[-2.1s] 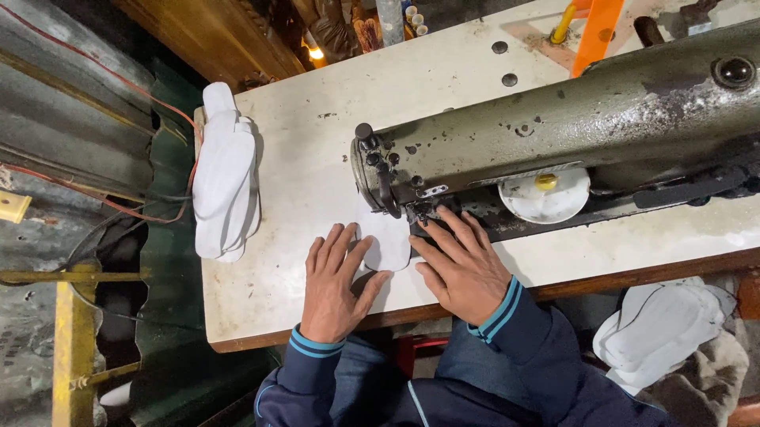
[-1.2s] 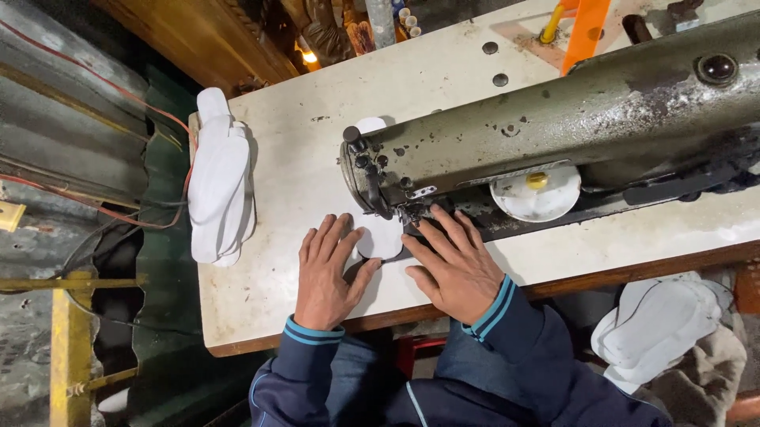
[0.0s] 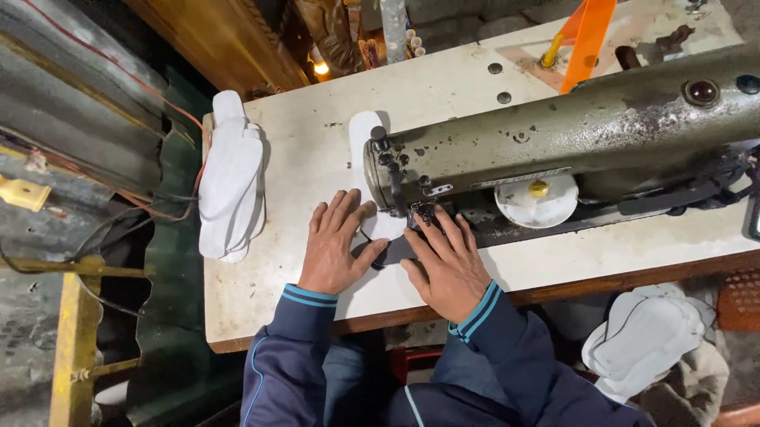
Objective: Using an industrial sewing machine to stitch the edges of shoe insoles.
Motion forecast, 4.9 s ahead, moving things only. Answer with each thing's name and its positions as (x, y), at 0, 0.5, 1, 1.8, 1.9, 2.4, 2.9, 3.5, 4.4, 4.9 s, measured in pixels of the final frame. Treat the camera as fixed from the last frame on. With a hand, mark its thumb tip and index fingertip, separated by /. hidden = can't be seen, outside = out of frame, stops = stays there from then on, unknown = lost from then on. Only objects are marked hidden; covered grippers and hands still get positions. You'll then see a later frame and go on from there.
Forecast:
white shoe insole: (368, 178) (355, 180) (340, 198) (341, 236) (341, 241) (359, 250) (372, 259) (381, 259) (385, 249) (386, 242)
left hand: (389, 242)/(372, 204) (391, 241)/(366, 207) (382, 250)/(365, 226) (395, 268)/(373, 243) (397, 269)/(374, 245) (393, 283)/(377, 254) (369, 331)/(354, 307) (381, 338)/(368, 320) (386, 325)/(380, 308) (390, 318)/(384, 296)

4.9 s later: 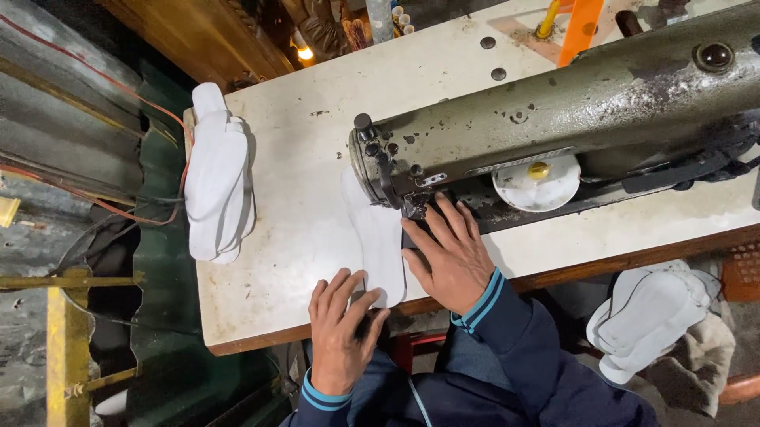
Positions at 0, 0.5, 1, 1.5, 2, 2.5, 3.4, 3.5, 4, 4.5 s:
white shoe insole: (378, 235) (378, 231) (378, 225) (379, 220) (379, 217) (379, 213) (375, 196) (375, 194) (375, 183) (374, 172)
left hand: (386, 312)/(378, 291) (387, 305)/(379, 286) (394, 297)/(384, 280) (401, 288)/(391, 273) (407, 280)/(395, 267) (410, 270)/(394, 257) (399, 256)/(385, 237) (398, 255)/(385, 235) (395, 248)/(383, 227) (394, 240)/(381, 221)
right hand: (406, 254)/(406, 221) (406, 253)/(406, 222) (416, 249)/(406, 222) stops

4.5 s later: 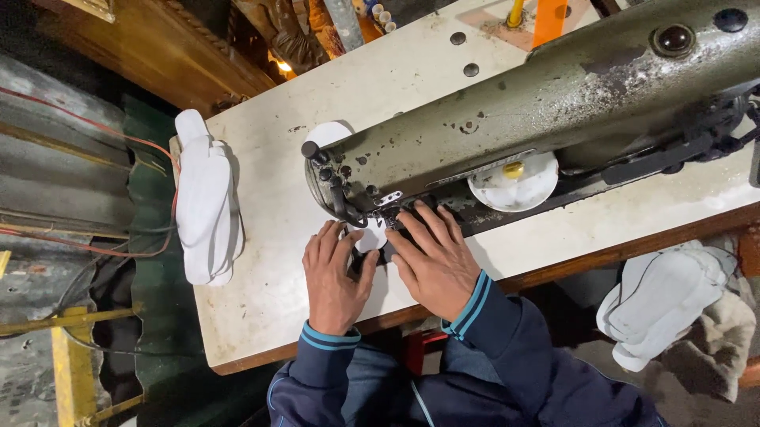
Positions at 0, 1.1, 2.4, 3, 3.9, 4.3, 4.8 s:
white shoe insole: (348, 187) (334, 169) (305, 226) (315, 240) (371, 274) (372, 267) (374, 258)
left hand: (375, 252)/(361, 235) (343, 210)/(346, 181) (339, 252)/(321, 230) (343, 271)/(324, 245) (400, 342)/(384, 297) (395, 338)/(377, 292) (404, 330)/(385, 287)

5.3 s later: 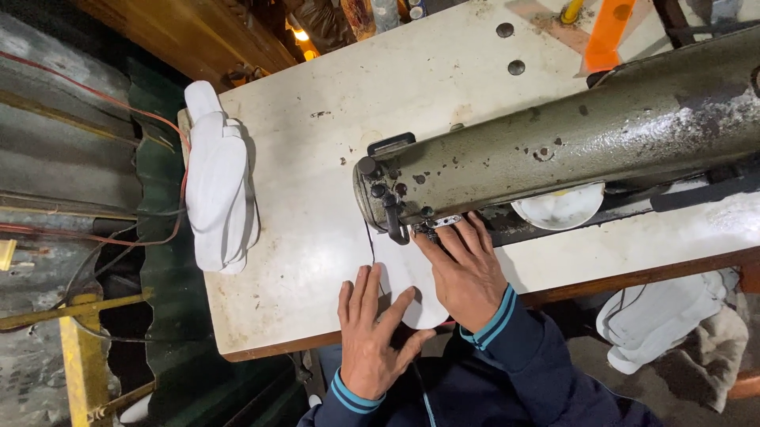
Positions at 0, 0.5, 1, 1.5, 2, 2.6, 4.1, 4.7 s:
white shoe insole: (401, 257) (401, 249) (402, 241) (401, 230) (398, 218) (391, 199) (373, 173) (348, 176)
left hand: (433, 331)/(412, 288) (434, 319)/(413, 280) (437, 311)/(412, 271) (426, 300)/(406, 264) (409, 289)/(394, 252) (396, 277)/(384, 239) (399, 249)/(372, 214) (398, 250)/(370, 221)
right hand: (435, 254)/(418, 235) (435, 256)/(420, 233) (436, 255)/(424, 235) (436, 256)/(432, 243) (427, 260)/(429, 241) (424, 260)/(419, 238) stops

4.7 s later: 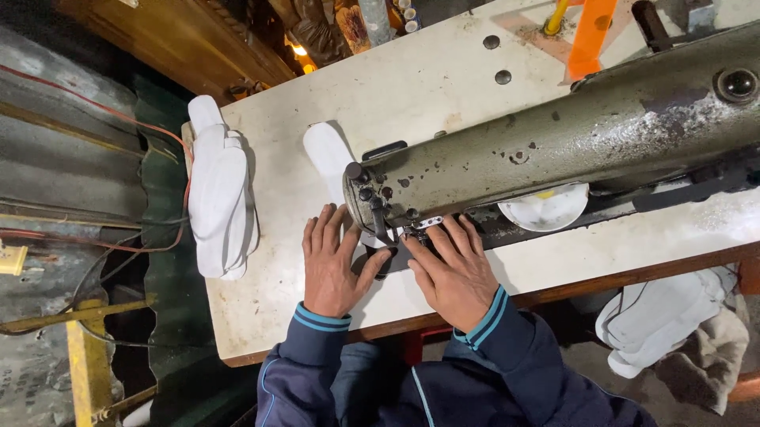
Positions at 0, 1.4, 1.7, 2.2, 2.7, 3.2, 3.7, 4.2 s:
white shoe insole: (342, 183) (356, 264) (363, 269) (381, 272) (381, 263) (384, 254) (386, 248) (384, 241)
left hand: (391, 253)/(363, 226) (379, 300)/(351, 273) (366, 314)/(345, 293) (391, 343)/(372, 319) (390, 338)/(375, 318) (395, 328)/(381, 310) (406, 318)/(391, 303) (405, 307)/(391, 293)

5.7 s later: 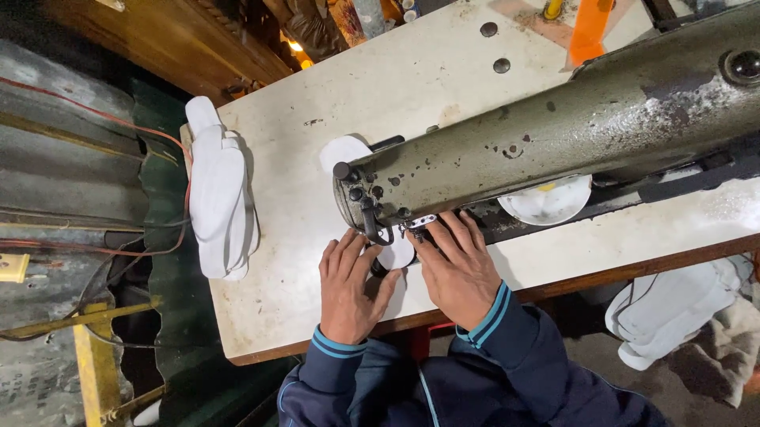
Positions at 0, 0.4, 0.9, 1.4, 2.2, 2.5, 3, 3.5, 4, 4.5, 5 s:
white shoe insole: (368, 204) (369, 193) (365, 179) (358, 172) (332, 197) (330, 218) (339, 261) (355, 273) (389, 283) (398, 275) (401, 265)
left hand: (399, 270)/(381, 246) (390, 262)/(374, 238) (386, 252)/(366, 239) (382, 244)/(363, 239) (393, 251)/(374, 225) (393, 259)/(373, 238) (401, 271)/(379, 245) (379, 317)/(350, 288) (413, 356)/(385, 316) (419, 348)/(396, 315) (425, 336)/(404, 307)

